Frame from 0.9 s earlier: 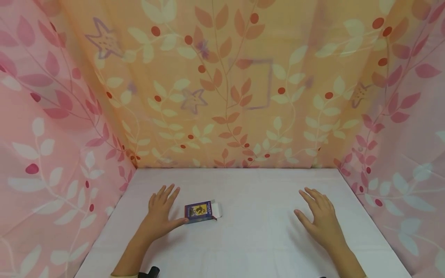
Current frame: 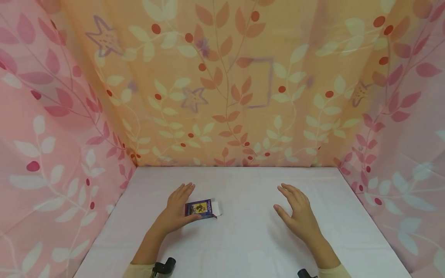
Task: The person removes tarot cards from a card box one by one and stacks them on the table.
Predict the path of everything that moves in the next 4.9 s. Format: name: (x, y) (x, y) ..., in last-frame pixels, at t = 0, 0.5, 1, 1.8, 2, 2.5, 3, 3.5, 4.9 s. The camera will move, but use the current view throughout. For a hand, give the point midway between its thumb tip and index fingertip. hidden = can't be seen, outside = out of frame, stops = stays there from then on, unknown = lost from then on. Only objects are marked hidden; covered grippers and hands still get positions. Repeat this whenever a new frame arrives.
purple tarot card box: (200, 209) (200, 209) (200, 209) (200, 209) (200, 208) (200, 208) (201, 205) (207, 204) (212, 206)
right hand: (276, 199) (262, 199) (250, 197) (234, 196) (231, 196) (226, 197) (225, 199) (229, 199) (226, 206)

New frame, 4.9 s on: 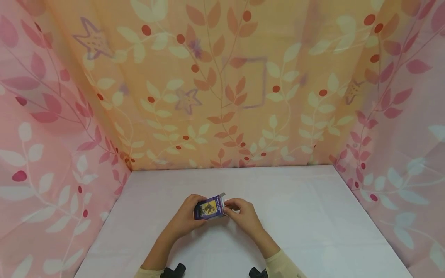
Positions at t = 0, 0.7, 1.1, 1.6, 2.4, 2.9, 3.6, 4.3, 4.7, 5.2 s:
white tarot card with colorful figures: hidden hidden (224, 203) (224, 203) (226, 200) (228, 198) (233, 194) (243, 190) stops
right hand: (223, 208) (224, 209) (224, 208) (225, 207) (231, 200) (237, 195) (245, 187) (253, 180) (253, 179) (249, 179)

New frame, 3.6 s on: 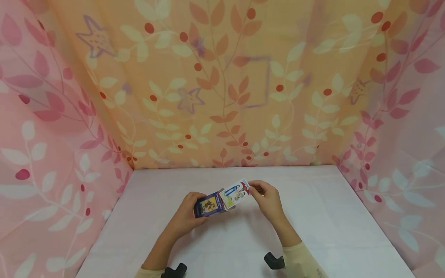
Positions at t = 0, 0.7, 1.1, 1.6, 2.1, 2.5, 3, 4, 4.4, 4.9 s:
purple tarot card box: (209, 205) (208, 206) (208, 205) (208, 209) (205, 212) stops
white tarot card with colorful figures: (235, 194) (246, 191) (248, 193) (248, 194) (247, 197) (247, 199) stops
left hand: (206, 209) (205, 210) (205, 209) (205, 213) (202, 215) (200, 215) stops
right hand: (248, 187) (256, 181) (255, 179) (251, 179) (248, 183) (247, 185) (247, 187) stops

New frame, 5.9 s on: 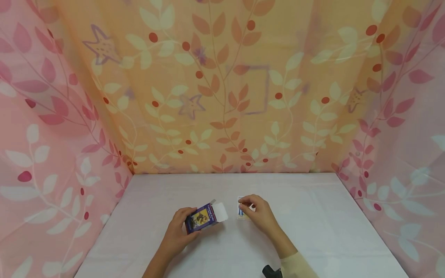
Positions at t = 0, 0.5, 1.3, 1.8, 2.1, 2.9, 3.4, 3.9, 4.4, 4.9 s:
right hand: (238, 206) (234, 210) (226, 217) (223, 220) (222, 221) (222, 222) (223, 222) (224, 221) (227, 217) (231, 211)

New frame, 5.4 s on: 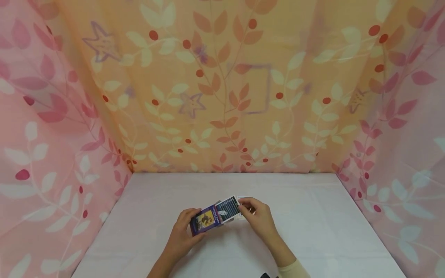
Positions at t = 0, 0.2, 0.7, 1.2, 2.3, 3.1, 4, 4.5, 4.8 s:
dark striped tarot card: (228, 209) (230, 208) (230, 205) (232, 200) (242, 197) (244, 201) (245, 205) stops
right hand: (238, 206) (241, 204) (243, 198) (244, 191) (248, 183) (247, 186) (246, 192) stops

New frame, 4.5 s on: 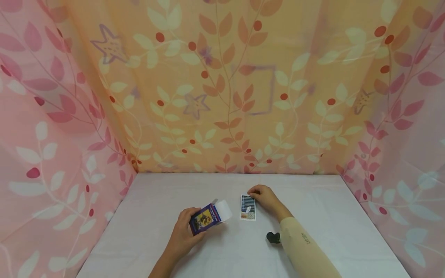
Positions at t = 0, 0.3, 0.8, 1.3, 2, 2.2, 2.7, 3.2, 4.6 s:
right hand: (249, 195) (249, 196) (249, 197) (250, 195) (252, 196) (251, 197) (247, 203) (242, 207) (230, 217)

